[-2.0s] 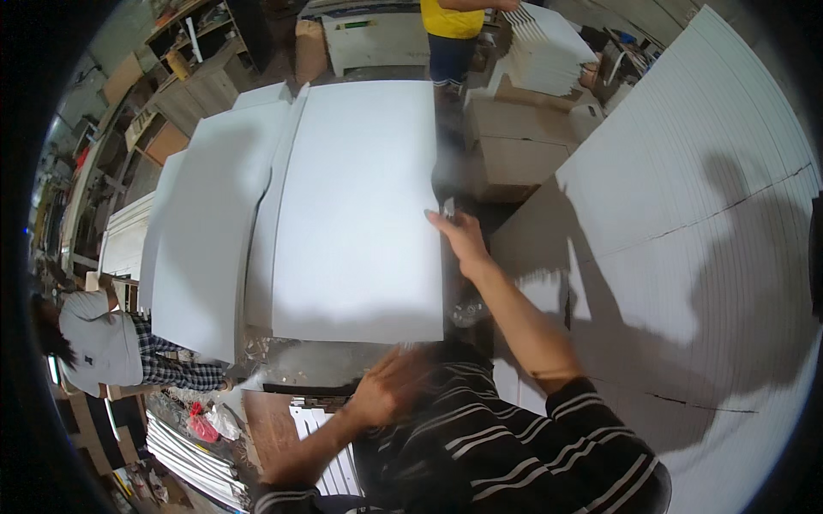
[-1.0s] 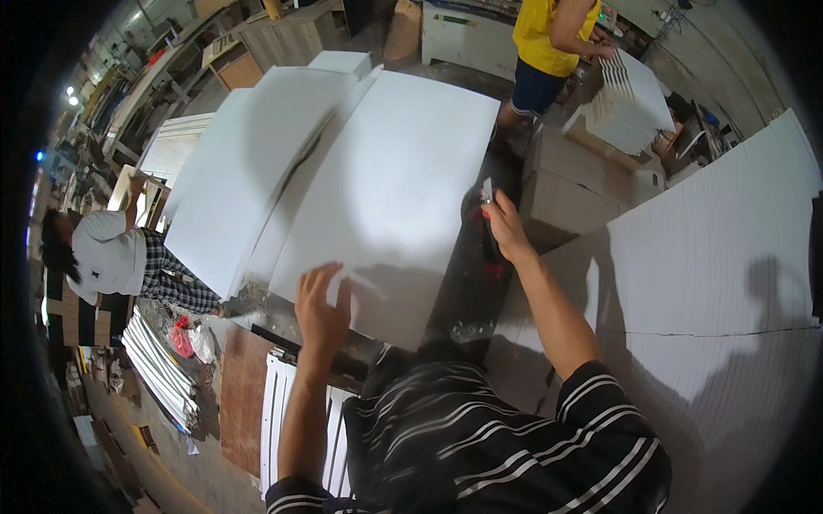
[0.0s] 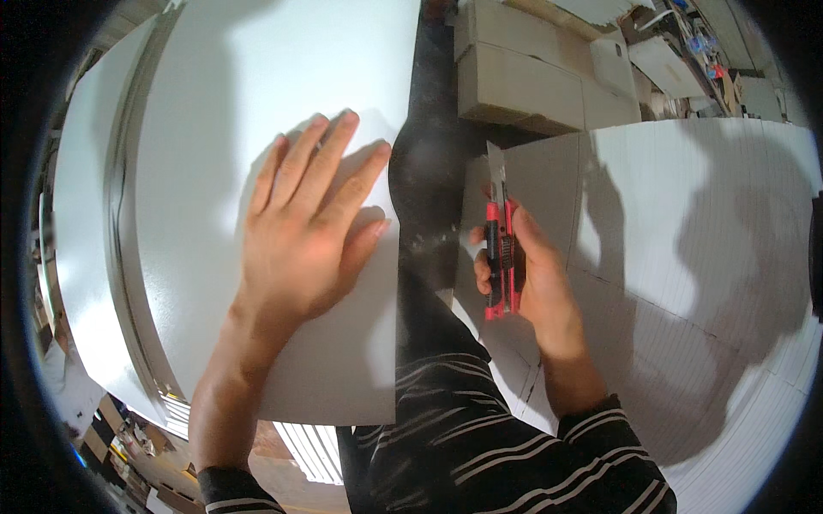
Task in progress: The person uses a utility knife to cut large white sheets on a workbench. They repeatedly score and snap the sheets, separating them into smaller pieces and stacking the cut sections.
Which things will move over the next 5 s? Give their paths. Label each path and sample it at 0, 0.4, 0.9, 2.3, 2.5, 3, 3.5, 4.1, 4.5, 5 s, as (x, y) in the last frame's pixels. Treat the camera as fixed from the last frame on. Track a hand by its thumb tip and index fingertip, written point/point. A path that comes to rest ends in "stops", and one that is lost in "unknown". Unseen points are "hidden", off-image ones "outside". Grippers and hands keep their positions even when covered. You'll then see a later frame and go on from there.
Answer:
red and black utility knife: (499, 244) (442, 221) (446, 212) (483, 148) (468, 199) (435, 276) (400, 299) (300, 315) (217, 289) (217, 308)
white panel with notched edge: (276, 193) (283, 190) (291, 186) (227, 264) (126, 227) (134, 207) (150, 189) (147, 181) (135, 190) (108, 216)
left hand: (355, 221)/(372, 155) (327, 213)/(352, 184) (346, 243)/(373, 193) (248, 435)/(235, 441) (121, 412)/(114, 408) (115, 363)/(120, 354) (123, 334)/(125, 324) (101, 301)/(86, 299) (104, 306)/(93, 285) (112, 311)/(99, 288)
right hand: (525, 209)/(483, 192) (446, 251)/(425, 209) (449, 235)/(423, 193) (460, 79)/(430, 93) (410, 159)/(389, 151) (395, 251)/(387, 250) (352, 273)/(349, 264) (261, 304)/(264, 285) (196, 280)/(208, 271) (198, 288)/(214, 287)

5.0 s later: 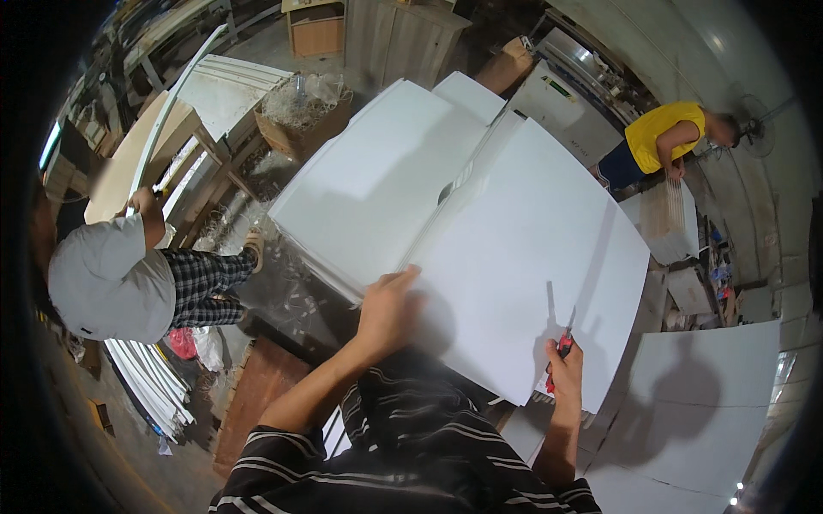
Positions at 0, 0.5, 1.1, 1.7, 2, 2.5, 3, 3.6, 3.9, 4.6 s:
red and black utility knife: (561, 353) (557, 380) (544, 374) (561, 383) (594, 405) (593, 426) (583, 431) (576, 463) (599, 471) (612, 436)
white panel with notched edge: (504, 251) (506, 249) (481, 229) stops
white panel with notched edge: (373, 180) (379, 179) (377, 165) (258, 103) (468, 188) (585, 351) (594, 355) (584, 352) (576, 331) (565, 332)
left hand: (420, 299)/(417, 270) (326, 197)/(307, 183) (313, 167)/(314, 158) (107, 186)/(115, 187) (318, 306)/(318, 263) (531, 362)/(516, 363) (575, 438)/(590, 417) (579, 438)/(583, 411) (633, 342)/(634, 322) (623, 322)/(617, 314)
right hand: (548, 339)/(551, 343) (546, 368)/(546, 368) (527, 368)/(534, 372) (547, 387)/(548, 366) (593, 405)/(582, 387) (588, 421)/(590, 413) (588, 420)/(583, 413) (581, 461)/(578, 453) (597, 479)/(600, 467) (617, 444)/(617, 434)

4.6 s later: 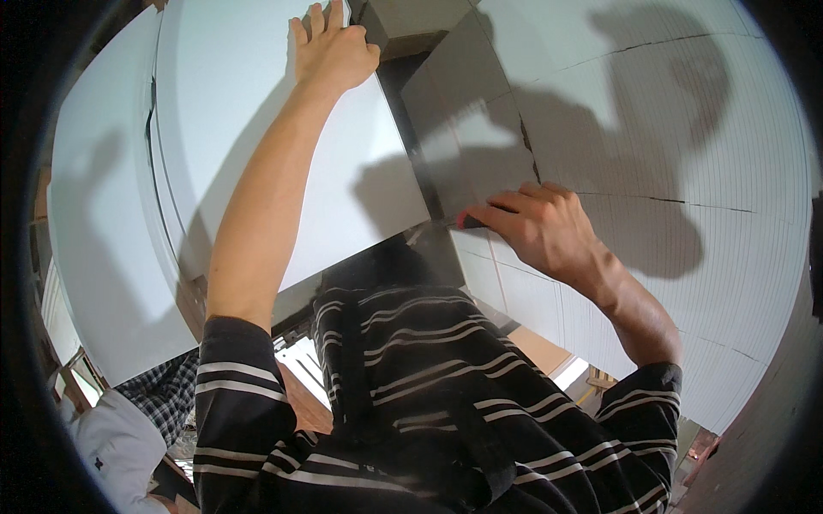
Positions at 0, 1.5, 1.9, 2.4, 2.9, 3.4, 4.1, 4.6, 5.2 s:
red and black utility knife: (471, 221) (489, 265) (451, 284) (434, 260) (393, 249) (386, 210) (398, 206) (390, 212) (400, 244)
white panel with notched edge: (270, 148) (272, 120) (272, 121) (280, 113) (262, 107) (268, 97) (265, 102) (266, 101) (283, 120)
left hand: (363, 44)/(351, 43) (428, 214)/(421, 197) (397, 214)/(405, 210) (411, 203)/(416, 199) (433, 124)/(412, 119) (456, 123)/(438, 121) (454, 121)/(436, 119) (456, 122)/(436, 119) (429, 190)/(442, 184)
right hand: (494, 225)/(477, 212) (487, 274)/(488, 259) (446, 289)/(449, 275) (430, 273)/(432, 261) (387, 250)/(398, 237) (373, 215)/(394, 199) (390, 212)/(404, 195) (386, 217)/(393, 201) (393, 246)/(403, 236)

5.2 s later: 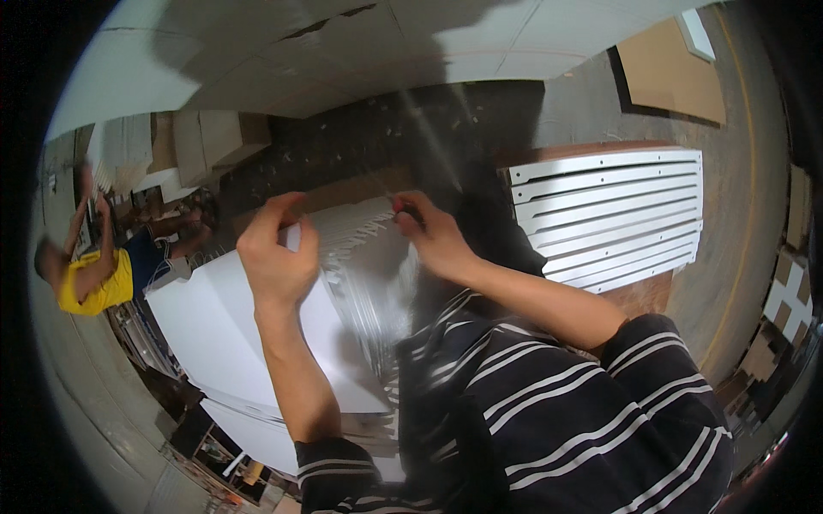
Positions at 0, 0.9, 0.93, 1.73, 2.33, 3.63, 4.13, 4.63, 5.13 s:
red and black utility knife: (403, 208) (397, 258) (398, 256) (413, 244) (370, 244) (269, 248) (239, 252) (237, 246) (229, 247)
white panel with notched edge: (257, 328) (322, 317) (323, 317) (327, 313) (327, 310) (319, 303) (319, 297) stops
left hand: (303, 220)/(299, 202) (176, 291)/(166, 295) (175, 291)/(165, 294) (177, 287)/(164, 288) (179, 285)/(163, 286) (179, 287)/(159, 293) (171, 302)/(158, 301) (164, 318)/(156, 316) (164, 314)/(156, 312)
right hand: (400, 221)/(397, 200) (434, 259)/(391, 254) (435, 257)/(391, 251) (439, 244)/(394, 235) (398, 236)/(356, 235) (289, 235)/(256, 241) (252, 237)/(228, 246) (253, 235)/(228, 242) (241, 234)/(218, 242)

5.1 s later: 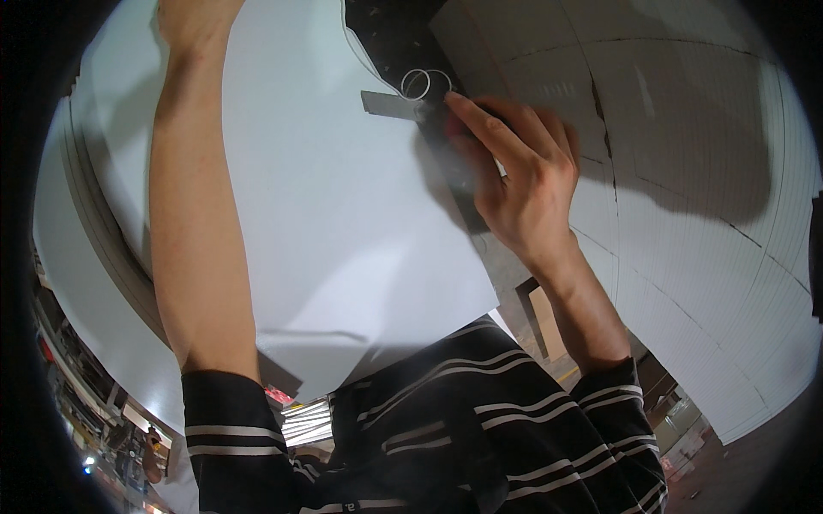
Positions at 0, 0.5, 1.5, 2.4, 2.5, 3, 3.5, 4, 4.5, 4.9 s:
red and black utility knife: (437, 113) (429, 93) (427, 88) (384, 44) (383, 38) (389, 17) (390, 16) (437, 91) (406, 61) (395, 54)
white panel with notched edge: (283, 167) (278, 165) (278, 168) (277, 160) (276, 160) (267, 146) (260, 138) (266, 145) (264, 140) (263, 138)
right hand: (461, 136)/(452, 103) (451, 110)/(441, 81) (451, 98)/(433, 73) (417, 56)/(396, 30) (415, 52)/(394, 26) (407, 38)/(399, 9) (409, 37)/(403, 9) (453, 109)/(443, 77) (432, 83)/(421, 53) (421, 74)/(410, 44)

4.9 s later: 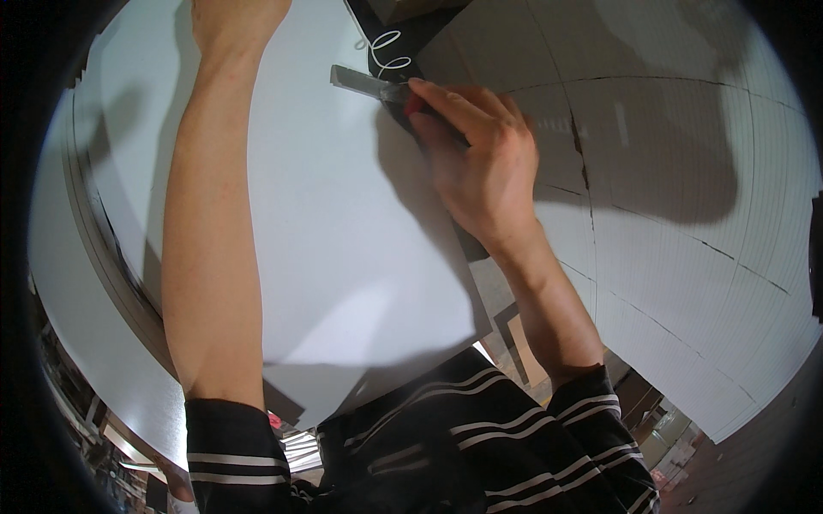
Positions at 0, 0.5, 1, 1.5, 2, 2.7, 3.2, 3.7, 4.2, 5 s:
red and black utility knife: (406, 99) (406, 96) (411, 100) (404, 92) (400, 75) (405, 66) (404, 49) (387, 19) outside outside
white panel with notched edge: (270, 167) (267, 166) (269, 165) (267, 162) (267, 161) (264, 160) (262, 163) (261, 162) (257, 156) (233, 144)
right hand: (428, 119)/(420, 90) (426, 119)/(420, 87) (429, 125)/(424, 95) (424, 116)/(417, 85) (413, 96)/(413, 70) (419, 85)/(416, 59) (418, 64)/(413, 38) (395, 32)/(394, 15) outside outside

